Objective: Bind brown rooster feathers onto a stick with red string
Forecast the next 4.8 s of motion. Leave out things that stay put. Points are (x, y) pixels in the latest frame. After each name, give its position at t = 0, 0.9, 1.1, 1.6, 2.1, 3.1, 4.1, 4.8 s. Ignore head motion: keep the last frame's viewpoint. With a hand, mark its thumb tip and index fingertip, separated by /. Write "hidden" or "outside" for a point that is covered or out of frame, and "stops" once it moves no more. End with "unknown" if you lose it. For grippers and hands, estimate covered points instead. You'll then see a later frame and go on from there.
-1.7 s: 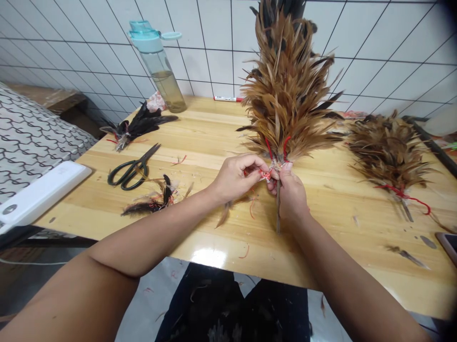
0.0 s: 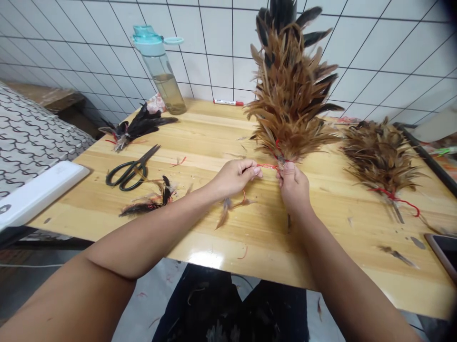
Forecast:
brown feather duster with black tip: (291, 97) (267, 101) (281, 97) (256, 112) (236, 126) (236, 83) (266, 89) (260, 129)
length of red string: (266, 166) (267, 167) (267, 167) (214, 189) (215, 187) (243, 171) (263, 163) (262, 174)
left hand: (262, 171)/(262, 179) (263, 176)/(263, 181) (259, 173)/(256, 182) (270, 172)/(268, 182) (265, 166)/(263, 180) (257, 163)/(252, 177) (261, 167)/(254, 179) (259, 170)/(259, 179)
right hand: (287, 159)/(279, 177) (282, 162)/(271, 181) (285, 158)/(274, 178) (274, 170)/(277, 173) (264, 177)/(261, 175) (251, 168)/(252, 181) (270, 153)/(270, 169) (262, 167)/(265, 175)

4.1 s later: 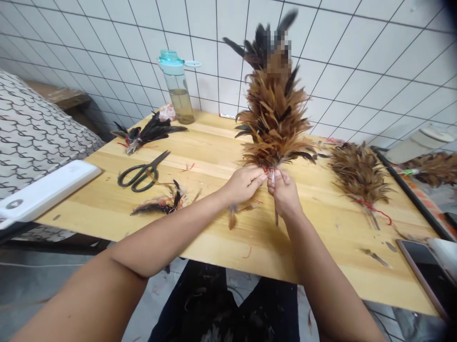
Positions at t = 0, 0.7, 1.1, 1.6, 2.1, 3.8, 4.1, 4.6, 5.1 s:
brown feather duster with black tip: (273, 116) (265, 144) (276, 153) (278, 153) (289, 153) hidden (288, 149) (291, 150) (306, 149)
length of red string: (267, 173) (265, 183) (254, 196) (251, 192) (243, 173) hidden (234, 184) (240, 183) (249, 183)
left hand: (266, 176)/(259, 187) (263, 179)/(262, 187) (257, 179)/(264, 174) (261, 174)/(261, 174) (258, 195)/(258, 198) (261, 182)/(260, 185) (233, 143)/(234, 145) (223, 189)/(221, 188) (236, 177)/(234, 174)
right hand: (274, 166)/(272, 179) (264, 177)/(267, 184) (269, 184)/(273, 183) (271, 179)/(274, 183) (278, 179)/(282, 182) unknown

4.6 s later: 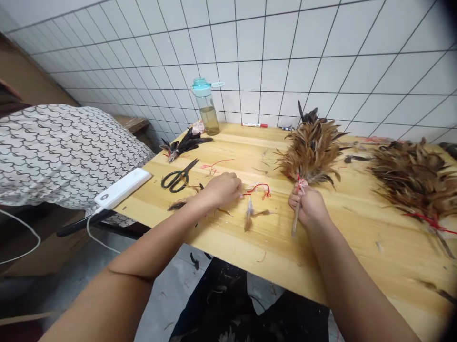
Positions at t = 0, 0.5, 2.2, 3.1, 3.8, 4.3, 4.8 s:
brown feather duster with black tip: (311, 154) (330, 152) (316, 156) (311, 160) (303, 158) (300, 157) (298, 156)
length of red string: (257, 188) (265, 188) (263, 182) (226, 177) stops
left hand: (241, 193)/(240, 192) (253, 182)/(252, 179) (275, 171)/(275, 173) (277, 180)/(277, 177) (290, 192)/(300, 188) (287, 182)/(289, 183) (289, 179)/(290, 176)
right hand: (298, 183)/(300, 187) (312, 180)/(312, 186) (300, 180)/(300, 190) (300, 184)/(302, 190) (289, 186)/(294, 191) (290, 184)/(292, 188) (287, 184)/(290, 189)

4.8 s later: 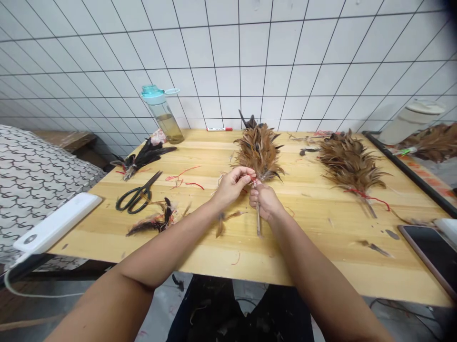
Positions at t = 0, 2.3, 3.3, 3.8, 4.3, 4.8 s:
brown feather duster with black tip: (256, 154) (237, 153) (210, 168) (211, 166) (215, 162) (217, 162)
left hand: (251, 177)/(253, 174) (246, 175)/(246, 177) (245, 182)/(244, 186) (245, 178)/(247, 177) (238, 176)/(238, 173) (241, 179)/(242, 183)
right hand: (253, 182)/(255, 186) (243, 183)/(245, 192) (250, 193)/(249, 195) stops

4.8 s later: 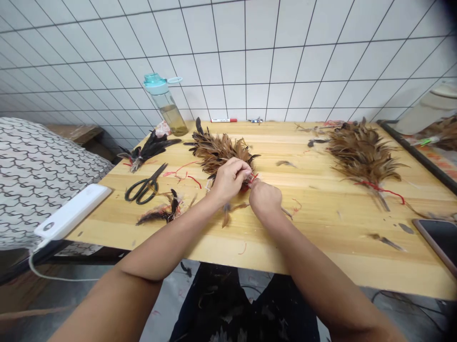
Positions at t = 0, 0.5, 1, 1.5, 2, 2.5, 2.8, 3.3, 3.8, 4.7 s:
left hand: (247, 171)/(248, 175) (251, 178)/(256, 178) (253, 180)/(253, 180) (248, 179)/(254, 176) (250, 183)/(253, 183) (249, 179)/(253, 181) (249, 179)/(254, 180) (251, 179)/(255, 180) stops

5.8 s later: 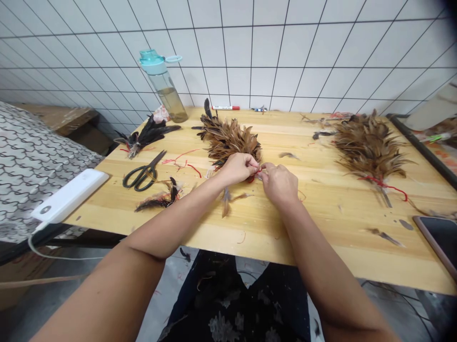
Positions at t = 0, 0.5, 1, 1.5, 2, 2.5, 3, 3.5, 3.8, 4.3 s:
right hand: (262, 173)/(263, 170) (265, 170)/(265, 172) (272, 163)/(270, 162) (265, 171)/(266, 175) (268, 176)/(263, 176) (271, 171)/(268, 174) (260, 173)/(260, 172) (259, 171)/(260, 171) (275, 159)/(274, 162) (261, 170)/(261, 171)

